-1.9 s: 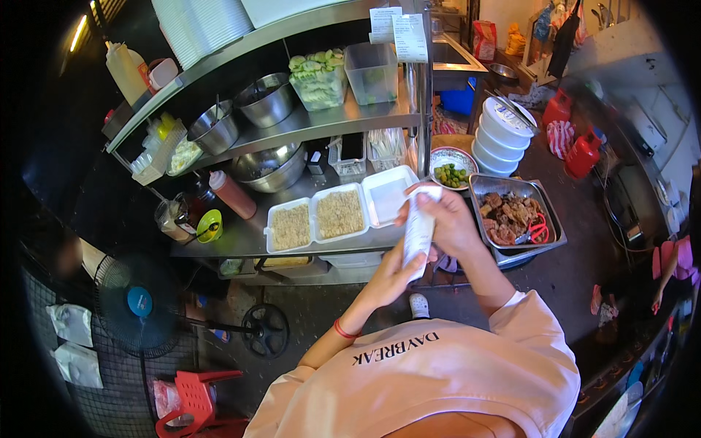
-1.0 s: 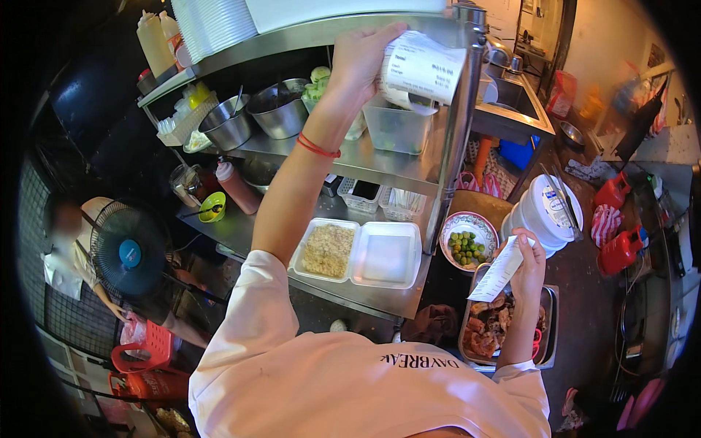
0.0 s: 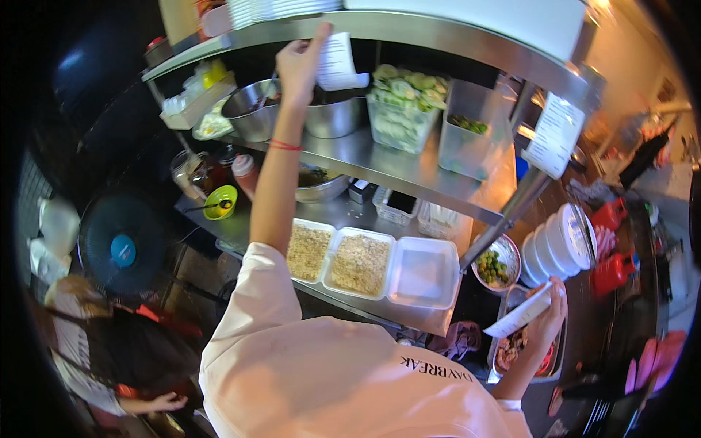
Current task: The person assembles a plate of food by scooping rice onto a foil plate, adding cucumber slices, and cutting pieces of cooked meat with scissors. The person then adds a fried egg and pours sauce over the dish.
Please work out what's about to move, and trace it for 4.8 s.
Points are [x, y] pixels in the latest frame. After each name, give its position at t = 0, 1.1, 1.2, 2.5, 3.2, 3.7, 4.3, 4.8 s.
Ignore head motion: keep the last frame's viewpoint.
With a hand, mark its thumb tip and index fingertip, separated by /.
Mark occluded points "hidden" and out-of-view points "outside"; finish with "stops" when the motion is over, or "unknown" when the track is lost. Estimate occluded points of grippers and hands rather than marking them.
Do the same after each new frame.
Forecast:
long white order receipt: [521, 313] [519, 326] [519, 322] [539, 347] [537, 341] [521, 334] [509, 331] [516, 335]
short curled white receipt: [338, 61] hidden hidden [321, 60] stops
medium white order receipt: [554, 135] [395, 89] [375, 77] [380, 66] stops
long white printed receipt: hidden hidden hidden [580, 108] [607, 174] [427, 136] [405, 110] [429, 114]
left hand: [328, 29]/[323, 43] [397, 32]/[399, 38] [376, 29]/[380, 37] [587, 134]/[563, 101] [617, 129]/[606, 130] [410, 46]/[418, 65] [381, 66]/[361, 82] [399, 47]/[380, 30]
right hand: [557, 285]/[552, 277] [549, 294]/[541, 289] [548, 292]/[540, 287] [561, 323]/[553, 318] [558, 314]/[551, 311] [544, 303]/[536, 300] [536, 297]/[527, 294] [544, 304]/[537, 301]

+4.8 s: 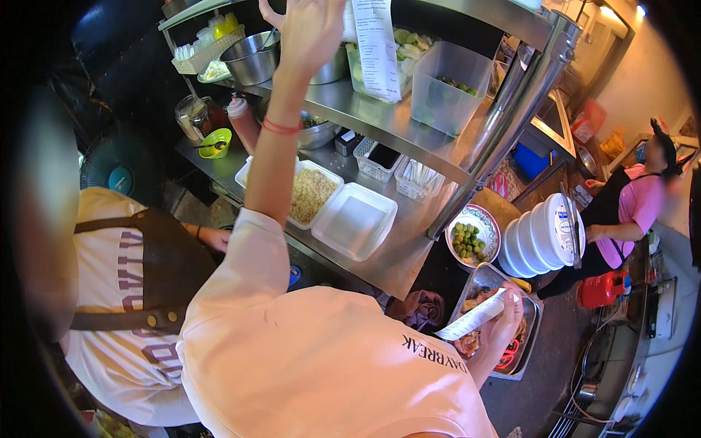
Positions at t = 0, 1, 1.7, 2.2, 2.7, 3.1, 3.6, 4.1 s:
long white order receipt: [474, 316] [498, 360] [503, 337] [511, 153] [468, 82] [455, 78] stops
long white order receipt: hidden [570, 62] [569, 141] [431, 49] [432, 42] [432, 41] stops
left hand: outside [559, 41]/[559, 53] [574, 113]/[586, 109] outside/[418, 15] outside/[416, 10] outside/[408, 22] outside/[405, 27] [431, 3]/[391, 14]
right hand: [512, 291]/[505, 285] [531, 344]/[528, 338] [538, 314]/[534, 307] [538, 107]/[533, 102] [488, 26]/[485, 28] [474, 12]/[477, 25] [473, 20]/[478, 31] [471, 24]/[474, 42]

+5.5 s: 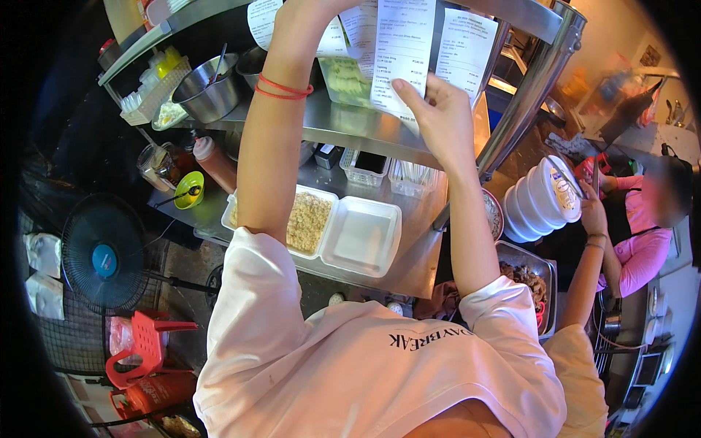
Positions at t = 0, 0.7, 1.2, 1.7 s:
long white order receipt: [402, 55] [401, 52] [404, 75] [404, 57]
right hand: [395, 86]/[407, 76] [410, 104]/[407, 88] [401, 114]/[385, 103] [411, 197]/[398, 190]

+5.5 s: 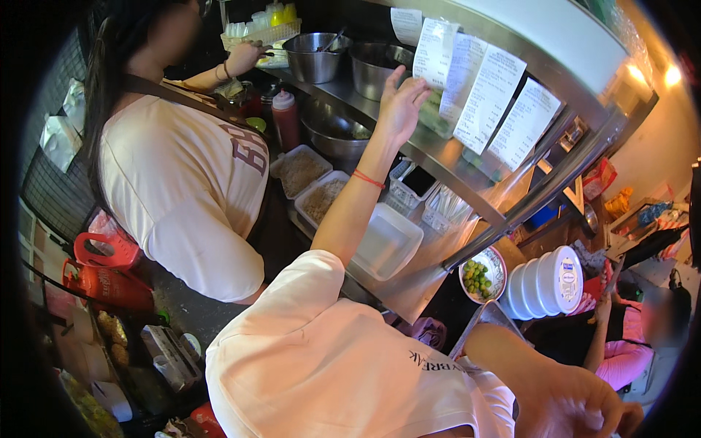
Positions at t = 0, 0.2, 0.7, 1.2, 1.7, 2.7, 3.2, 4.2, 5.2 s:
medium white order receipt: [435, 53] [438, 55] [428, 55] [428, 55] [426, 54] [426, 56] [425, 57] [429, 59] [407, 45]
left hand: [419, 81]/[409, 68] [415, 83]/[403, 69] [406, 82]/[395, 69] [405, 82]/[398, 73] [403, 82]/[397, 73] [405, 82]/[398, 75] [406, 82]/[398, 75] [410, 84]/[404, 76] unknown

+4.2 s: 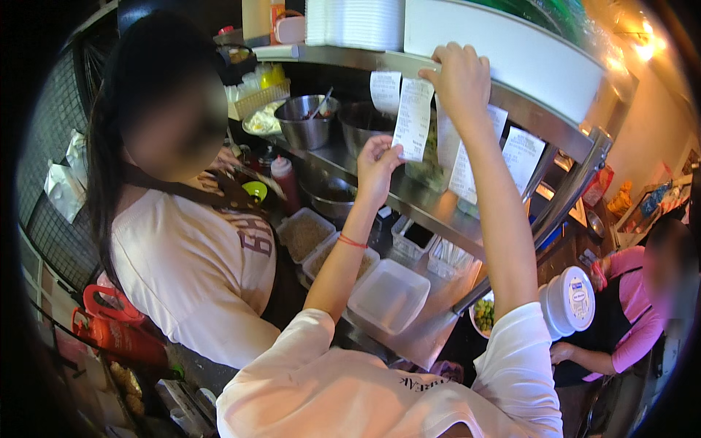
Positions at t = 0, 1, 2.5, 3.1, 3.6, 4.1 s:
medium white order receipt: [413, 119] [390, 111] [390, 111] hidden hidden hidden
green-rimmed foil plate: hidden hidden [496, 341] [418, 372] [377, 362] [448, 340]
left hand: [399, 146]/[392, 138] outside [494, 284]/[498, 255] [391, 329]/[392, 332] [346, 357]/[353, 359] [372, 347]/[371, 321]
right hand: [425, 75]/[438, 59] [428, 68]/[427, 66] [562, 367]/[571, 366] [477, 400]/[484, 390] [391, 394]/[381, 386] [459, 386]/[464, 377]

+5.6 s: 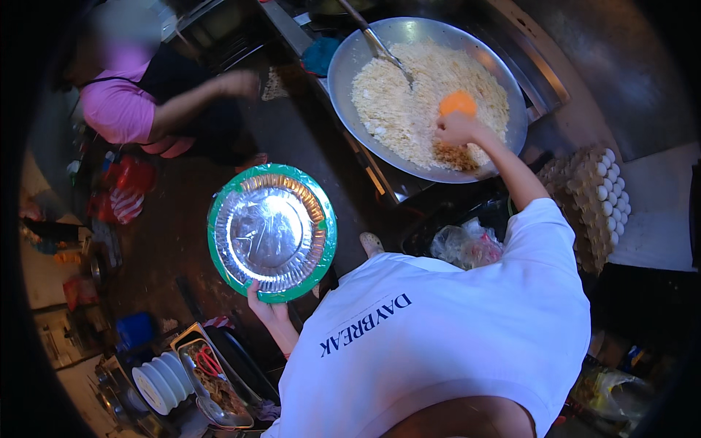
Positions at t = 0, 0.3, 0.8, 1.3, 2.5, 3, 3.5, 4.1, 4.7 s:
green-rimmed foil plate: [272, 232] [272, 210] [251, 201] [300, 137] [387, 169] [347, 201] [316, 226] [301, 234] [306, 240]
orange plastic scoop: [458, 106] [477, 94] [488, 123] [486, 113] [446, 38] [359, 90] [304, 126] [279, 78] [283, 148]
left hand: [254, 282]/[254, 265] [249, 266]/[250, 249] [234, 265]/[237, 242] [255, 189]/[264, 167] [312, 198]/[324, 179] [277, 240]/[292, 217] [255, 267]/[265, 241] [251, 286]/[260, 253] [254, 294]/[261, 259]
right hand: [446, 130]/[447, 133] [495, 108]/[493, 98] [486, 128]/[491, 134] [512, 120]/[504, 126] [461, 81]/[454, 73] [390, 119]/[371, 116] [339, 150]/[328, 150] [290, 141]/[307, 127] [311, 162]/[301, 173]

